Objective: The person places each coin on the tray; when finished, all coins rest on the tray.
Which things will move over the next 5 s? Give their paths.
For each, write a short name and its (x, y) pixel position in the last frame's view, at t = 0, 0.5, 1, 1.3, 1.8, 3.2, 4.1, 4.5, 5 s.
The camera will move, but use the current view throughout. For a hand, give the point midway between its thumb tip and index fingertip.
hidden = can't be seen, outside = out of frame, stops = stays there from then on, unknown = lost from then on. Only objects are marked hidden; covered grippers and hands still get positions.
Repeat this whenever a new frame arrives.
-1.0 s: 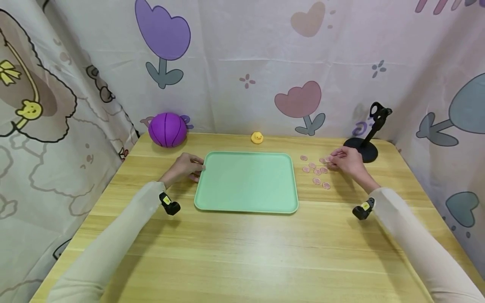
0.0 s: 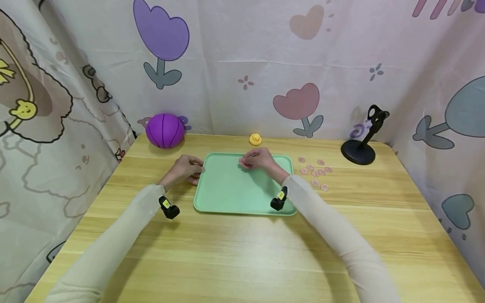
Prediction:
pink button coin: (241, 164) (228, 163) stops
pink button coin: (328, 169) (328, 169) (328, 169) (328, 169) hidden (324, 166) (259, 165) (237, 168) (230, 168)
right hand: (237, 161) (223, 161) (226, 163) (241, 157) (296, 149) (323, 165) (257, 164) (234, 165) (226, 167)

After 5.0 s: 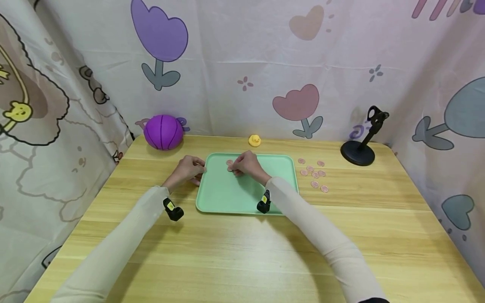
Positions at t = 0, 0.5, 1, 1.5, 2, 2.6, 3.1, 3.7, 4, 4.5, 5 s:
pink button coin: (321, 163) (321, 163) (321, 163) hidden hidden (321, 164) (321, 162) (290, 156) (269, 161) (241, 173) (232, 176)
right hand: (226, 169) (227, 171) (244, 162) (281, 159) (312, 158) (318, 163) (318, 163) (287, 155) (266, 161) (237, 172) (228, 176)

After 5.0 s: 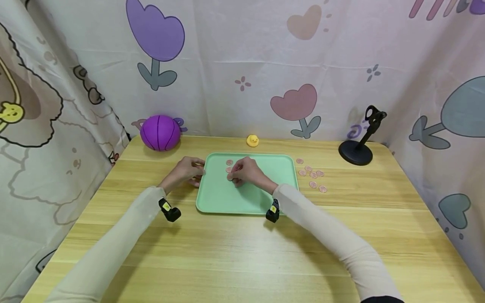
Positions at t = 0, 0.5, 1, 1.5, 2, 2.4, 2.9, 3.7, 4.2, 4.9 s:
pink button coin: (299, 161) (299, 161) (299, 161) (299, 161) (299, 161) (299, 161) (300, 163) (282, 158) (249, 179) (231, 187)
right hand: (226, 176) (227, 178) (232, 174) (262, 159) (294, 152) (298, 157) (295, 161) (279, 158) (245, 181) (226, 188)

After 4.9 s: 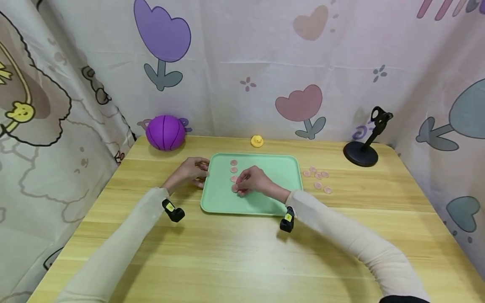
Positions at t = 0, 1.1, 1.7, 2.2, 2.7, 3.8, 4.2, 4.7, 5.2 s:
pink button coin: (326, 174) (326, 174) (326, 174) hidden hidden (326, 175) (321, 164) (282, 170) (253, 185)
right hand: (231, 188) (232, 188) (249, 174) (284, 163) (315, 161) (324, 175) (318, 166) (279, 171) (249, 185)

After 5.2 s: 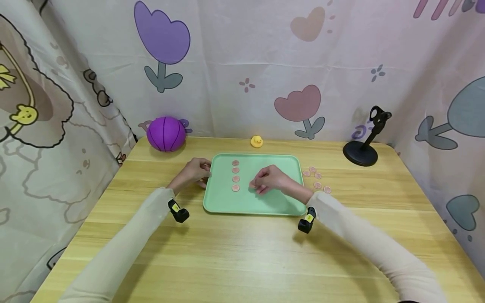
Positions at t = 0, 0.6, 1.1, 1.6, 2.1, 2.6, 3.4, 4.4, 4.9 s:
pink button coin: (252, 185) (236, 196) stops
pink button coin: (312, 169) (312, 169) (312, 169) (312, 169) (312, 169) (312, 169) (312, 169) (314, 166) (284, 158)
right hand: (249, 184) (232, 197) (232, 199) (234, 199) (234, 200) (255, 175) (311, 160) (313, 165) (281, 159)

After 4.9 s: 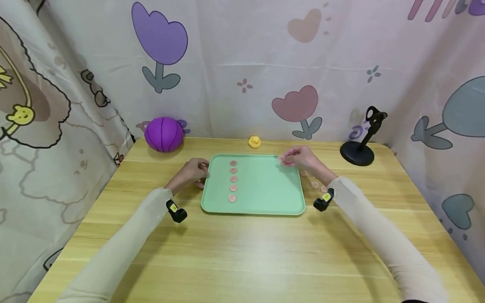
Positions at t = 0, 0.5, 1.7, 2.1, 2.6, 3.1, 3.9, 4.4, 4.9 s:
pink button coin: (282, 158) (250, 163) (245, 163) stops
pink button coin: (316, 175) (316, 175) (316, 175) (316, 175) (316, 175) (316, 174) (303, 167) (272, 165) (250, 167)
right hand: (279, 159) (245, 159) (245, 163) (266, 156) (301, 157) (312, 172) (300, 165) (269, 167) (245, 169)

